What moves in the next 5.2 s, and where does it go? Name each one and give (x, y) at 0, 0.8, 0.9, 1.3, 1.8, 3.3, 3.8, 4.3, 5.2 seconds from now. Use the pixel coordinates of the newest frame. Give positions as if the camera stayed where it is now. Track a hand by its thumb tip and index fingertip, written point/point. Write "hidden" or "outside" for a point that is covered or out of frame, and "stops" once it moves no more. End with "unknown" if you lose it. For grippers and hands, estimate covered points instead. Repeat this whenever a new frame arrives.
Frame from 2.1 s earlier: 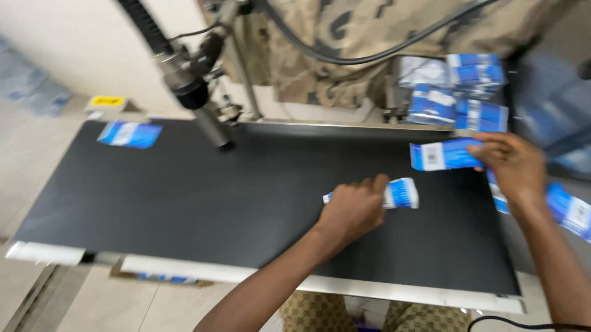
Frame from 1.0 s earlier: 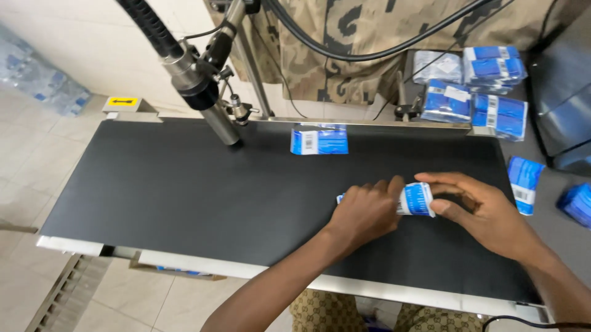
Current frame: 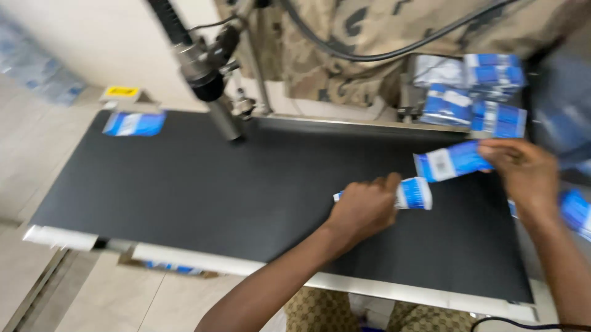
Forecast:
blue barcode label: (452, 161) (417, 136) (417, 136) (417, 136) (417, 136) hidden hidden hidden hidden
blue barcode label: hidden hidden hidden hidden (426, 177) (150, 136) (150, 136) (150, 136) hidden
blue barcode label: hidden hidden hidden hidden hidden hidden (456, 183) (459, 150) (311, 139)
right hand: (481, 151)/(486, 142) (466, 157)/(469, 150) (455, 171)/(447, 161) (434, 204)/(424, 174) (456, 182)/(462, 163) (441, 205)/(428, 177) (432, 161)/(429, 152) (483, 154)/(481, 140) (429, 207)/(418, 183)

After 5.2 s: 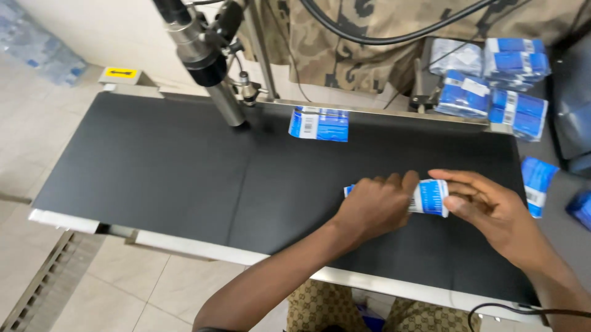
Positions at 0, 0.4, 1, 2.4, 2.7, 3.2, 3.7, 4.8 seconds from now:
blue barcode label: hidden hidden hidden (463, 192) (465, 195) (484, 189) (510, 188) (129, 94)
blue barcode label: hidden hidden hidden hidden hidden hidden (454, 193) (471, 185)
left hand: (399, 198)/(404, 188) (402, 197)/(408, 184) (403, 203)/(412, 187) (402, 199)/(416, 187) (402, 202)/(413, 192) (405, 204)/(408, 195) (398, 205)/(411, 199) (394, 203)/(409, 200)
right hand: (443, 200)/(432, 174) (451, 199)/(453, 168) (451, 203)/(442, 170) (463, 208)/(475, 178) (475, 208)/(482, 205) (510, 192)/(515, 177) (540, 185)/(538, 173) (518, 143)/(511, 133)

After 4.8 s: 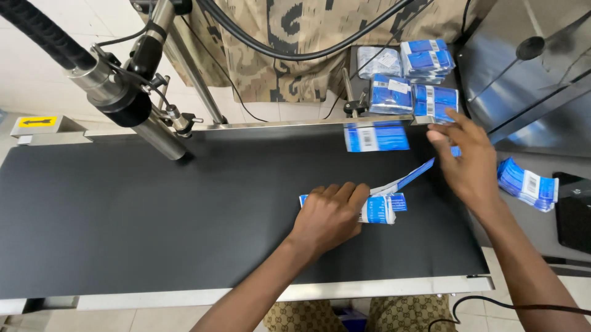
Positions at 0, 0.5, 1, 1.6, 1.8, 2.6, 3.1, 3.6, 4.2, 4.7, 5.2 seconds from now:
stack of blue and white labels: (358, 208) (355, 198) (357, 201) (358, 201) (356, 201) (359, 200) (351, 195) (352, 197) (356, 200) (353, 194) (349, 190)
blue barcode label: (404, 179) (418, 165) (412, 137) (320, 141) (320, 141) (320, 141) (320, 141) hidden hidden hidden hidden
blue barcode label: (397, 202) (389, 188) (391, 189) (393, 190) (392, 190) (382, 191) (408, 145) (403, 143) (20, 168) stops
blue barcode label: hidden hidden hidden hidden hidden hidden hidden hidden hidden (392, 175) (404, 151)
left hand: (343, 208)/(354, 204) (349, 204)/(351, 195) (352, 210)/(352, 195) (340, 204)/(352, 196) (345, 201)/(351, 197) (353, 198)/(352, 193) (346, 207)/(348, 188) (347, 210)/(348, 186) (349, 203)/(352, 194) (346, 195)/(346, 190) (341, 196)/(344, 186)
right hand: (434, 134)/(429, 126) (440, 152)/(449, 134) (426, 130)/(430, 120) (413, 143)/(405, 147) (401, 195)/(389, 177) (404, 187)/(417, 161) (428, 140)/(436, 121) (425, 133)/(430, 129) (390, 202)/(379, 173) (405, 183)/(407, 172) (432, 143)/(428, 134)

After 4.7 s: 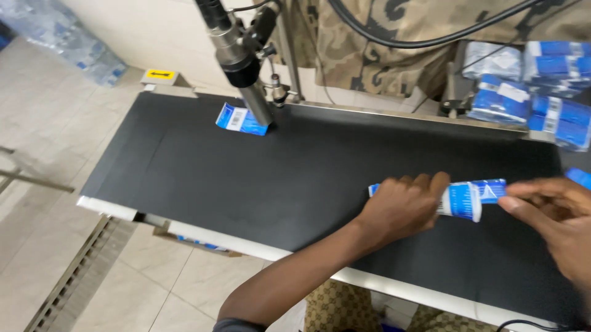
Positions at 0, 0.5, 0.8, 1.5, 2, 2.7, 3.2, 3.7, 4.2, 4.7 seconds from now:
stack of blue and white labels: (438, 199) (433, 195) (432, 198) (435, 199) (439, 203) (430, 196) (431, 197) (438, 204) (474, 217) (458, 211)
blue barcode label: (486, 191) (506, 168) (519, 153) (412, 134) (412, 134) (412, 134) hidden hidden hidden hidden
blue barcode label: hidden hidden hidden hidden (536, 192) outside (235, 101) stops
blue barcode label: hidden hidden hidden hidden hidden hidden hidden hidden (526, 213) (509, 206)
left hand: (429, 199)/(432, 193) (421, 199)/(428, 189) (423, 205)/(428, 189) (420, 201)/(429, 193) (426, 205)/(436, 195) (416, 199)/(424, 192) (417, 200)/(425, 192) (423, 202)/(436, 196) (462, 212)/(476, 203) (447, 206)/(455, 205)
right hand: (504, 203)/(511, 191) (551, 166)/(549, 154) (557, 164)/(559, 146) (495, 206)/(477, 180) (487, 210)/(492, 186) (551, 152)/(549, 146) (530, 176)/(527, 166) (481, 215)/(473, 181) (542, 222)/(562, 191) (521, 219)/(532, 196)

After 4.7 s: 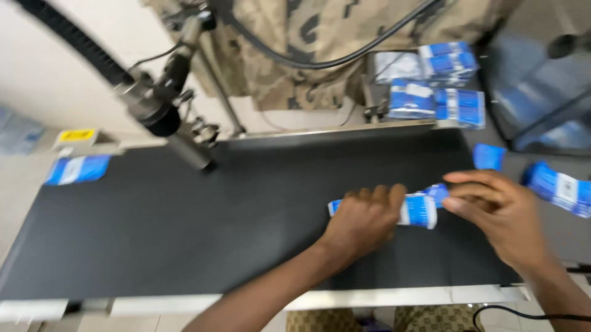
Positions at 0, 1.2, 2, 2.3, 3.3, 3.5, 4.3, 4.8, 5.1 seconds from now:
stack of blue and white labels: (395, 210) (385, 200) (382, 197) (379, 193) (390, 204) (391, 202) (382, 199) (387, 202) (388, 200)
blue barcode label: (434, 195) (346, 148) (346, 148) (346, 148) hidden hidden hidden hidden hidden
blue barcode label: hidden hidden (419, 174) (427, 155) (273, 153) (273, 153) (273, 153) hidden hidden
blue barcode label: hidden hidden hidden hidden hidden (425, 187) (423, 144) (329, 151) (329, 151)
left hand: (385, 208)/(391, 206) (372, 198)/(378, 195) (370, 196)/(375, 194) (360, 197)/(370, 192) (383, 197)/(384, 201) (380, 211)/(381, 197) (366, 201)/(374, 197) (370, 198)/(378, 199) (373, 200)/(379, 199)
right hand: (445, 204)/(448, 181) (424, 189)/(411, 168) (438, 175)/(438, 169) (452, 147)/(451, 142) (424, 204)/(414, 183) (431, 198)/(431, 181) (447, 139)/(445, 133) (425, 197)/(402, 175) (423, 202)/(414, 176)

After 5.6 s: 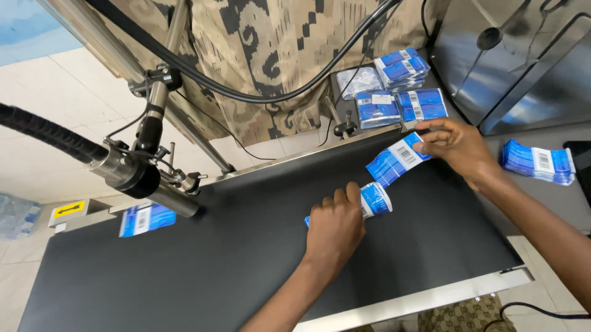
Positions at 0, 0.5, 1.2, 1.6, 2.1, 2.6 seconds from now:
blue barcode label: (399, 160) (363, 155) (363, 155) (363, 155) (363, 155) hidden
blue barcode label: hidden hidden (390, 183) (395, 162) (361, 156) (361, 156)
right hand: (416, 148)/(417, 129) (411, 143)/(414, 138) (398, 194)/(391, 163) (416, 157)/(418, 125) (406, 147)/(407, 140) (385, 195)/(372, 177)

